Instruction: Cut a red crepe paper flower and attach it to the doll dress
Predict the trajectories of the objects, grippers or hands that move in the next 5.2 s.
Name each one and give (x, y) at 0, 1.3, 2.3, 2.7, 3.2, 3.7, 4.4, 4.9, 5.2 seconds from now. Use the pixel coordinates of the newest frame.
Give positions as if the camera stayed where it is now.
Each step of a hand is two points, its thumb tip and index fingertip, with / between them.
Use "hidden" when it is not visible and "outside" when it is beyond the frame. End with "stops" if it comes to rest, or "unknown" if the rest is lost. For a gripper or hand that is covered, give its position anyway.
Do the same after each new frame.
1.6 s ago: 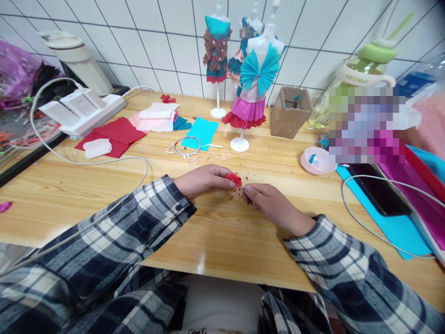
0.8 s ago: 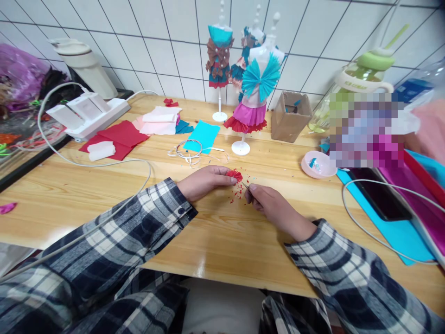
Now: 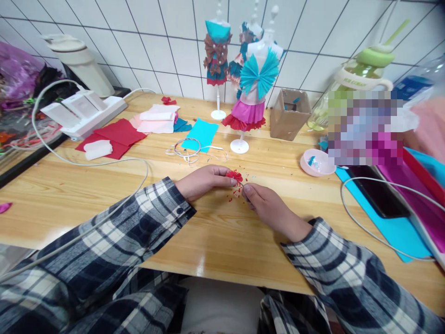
small black thread snips: (245, 190) (261, 180) (257, 182) (257, 181) (245, 190) (244, 191) (242, 193) stops
left hand: (239, 184)/(241, 184) (243, 191)/(242, 191) (242, 188)/(239, 190) (242, 184)/(241, 186) (239, 174)/(237, 177) (239, 175)/(237, 178) (238, 175)/(236, 179) (240, 183)/(237, 186) (241, 185)/(237, 187)
right hand: (244, 185)/(250, 202) (245, 185)/(246, 188) (242, 188)/(242, 190) (242, 187)/(244, 190) (247, 180)/(243, 199) (243, 184)/(246, 202) (243, 186)/(242, 204) (241, 188)/(242, 209) (240, 188)/(244, 210)

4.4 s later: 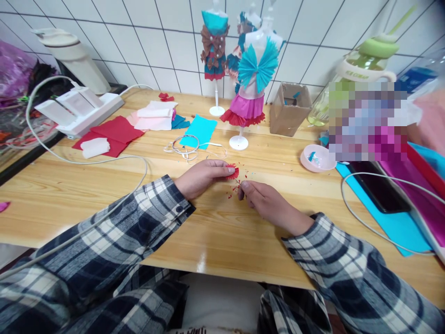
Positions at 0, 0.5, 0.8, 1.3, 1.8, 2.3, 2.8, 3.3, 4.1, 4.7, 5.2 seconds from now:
left hand: (237, 171)/(235, 176) (239, 179)/(236, 182) (239, 181)/(236, 184) (238, 180)/(236, 182) (238, 174)/(235, 178) (237, 174)/(234, 178) (237, 170)/(234, 171) (237, 172)/(235, 174) (237, 172)/(235, 176) (239, 170)/(236, 175) (239, 182)/(236, 184)
right hand: (242, 182)/(241, 200) (240, 184)/(242, 206) (239, 185)/(243, 207) (238, 188)/(247, 207) (240, 183)/(243, 201) (240, 182)/(245, 199) (242, 180)/(241, 196) (241, 179)/(245, 197) (242, 179)/(241, 198) (242, 177)/(245, 197) (239, 184)/(249, 205)

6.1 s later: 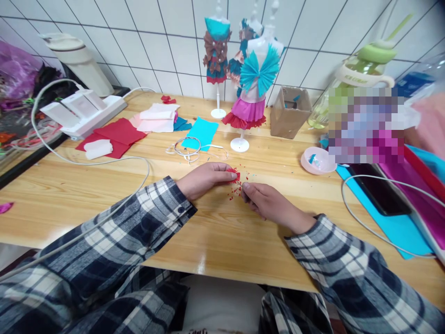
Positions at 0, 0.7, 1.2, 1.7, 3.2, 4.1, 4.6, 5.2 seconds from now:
red crepe paper flower: (235, 175) (236, 175) (234, 179) (235, 181) (237, 178) (239, 186) (241, 180) (239, 185)
small black thread snips: (245, 191) (244, 189) (246, 191) (245, 194) (261, 177) (260, 179) (262, 175) (258, 180)
left hand: (239, 177)/(236, 180) (240, 178)/(236, 180) (239, 181)/(236, 183) (240, 185)/(238, 186) (246, 187)/(244, 188) (243, 190)/(242, 191) (245, 188)/(245, 189) (241, 195)/(241, 197)
right hand: (243, 183)/(247, 203) (242, 182)/(249, 200) (244, 183)/(247, 203) (241, 186)/(250, 207) (246, 180)/(247, 184) (250, 182)/(249, 185) (246, 181)/(246, 185) (245, 187)/(246, 190)

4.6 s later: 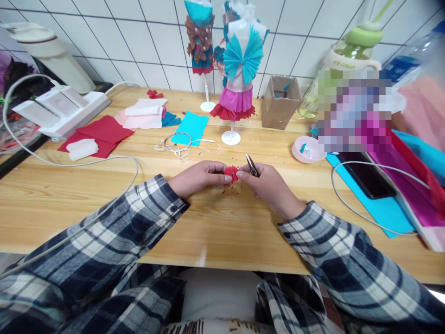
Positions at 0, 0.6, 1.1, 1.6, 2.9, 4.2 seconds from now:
red crepe paper flower: (232, 173) (229, 179) (231, 180) (230, 171) (227, 162) (228, 170)
small black thread snips: (252, 167) (249, 172) (250, 172) (250, 169) (237, 190) (239, 186)
left hand: (235, 181)/(236, 182) (232, 188)/(232, 190) (234, 185)/(233, 189) (234, 175)/(235, 178) (230, 165)/(232, 168) (230, 175)/(233, 176)
right hand: (236, 174)/(237, 178) (236, 180)/(237, 183) (237, 179)/(238, 184) (238, 173)/(238, 180) (230, 176)/(235, 192) (233, 176)/(244, 195)

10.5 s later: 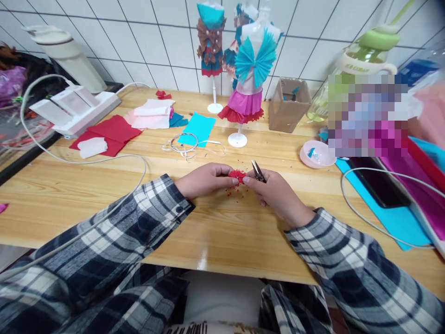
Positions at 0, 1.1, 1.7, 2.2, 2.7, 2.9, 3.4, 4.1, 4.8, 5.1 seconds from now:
small black thread snips: (259, 173) (246, 183) (249, 183) (246, 183) (247, 184) (246, 184) (246, 188) (257, 175) (255, 174) (258, 172)
left hand: (241, 182)/(242, 185) (238, 176)/(243, 178) (237, 175)/(240, 176) (238, 175)/(241, 177) (236, 175)/(240, 177) (237, 178)/(242, 179) (238, 180)/(242, 181) (240, 179)/(240, 181) stops
right hand: (242, 179)/(245, 182) (243, 176)/(248, 198) (246, 173)/(252, 196) (244, 175)/(251, 196) (244, 175)/(250, 197) (243, 177)/(249, 199) (241, 180)/(252, 200) (240, 182)/(239, 182) (239, 183)/(238, 181) (241, 181)/(242, 181)

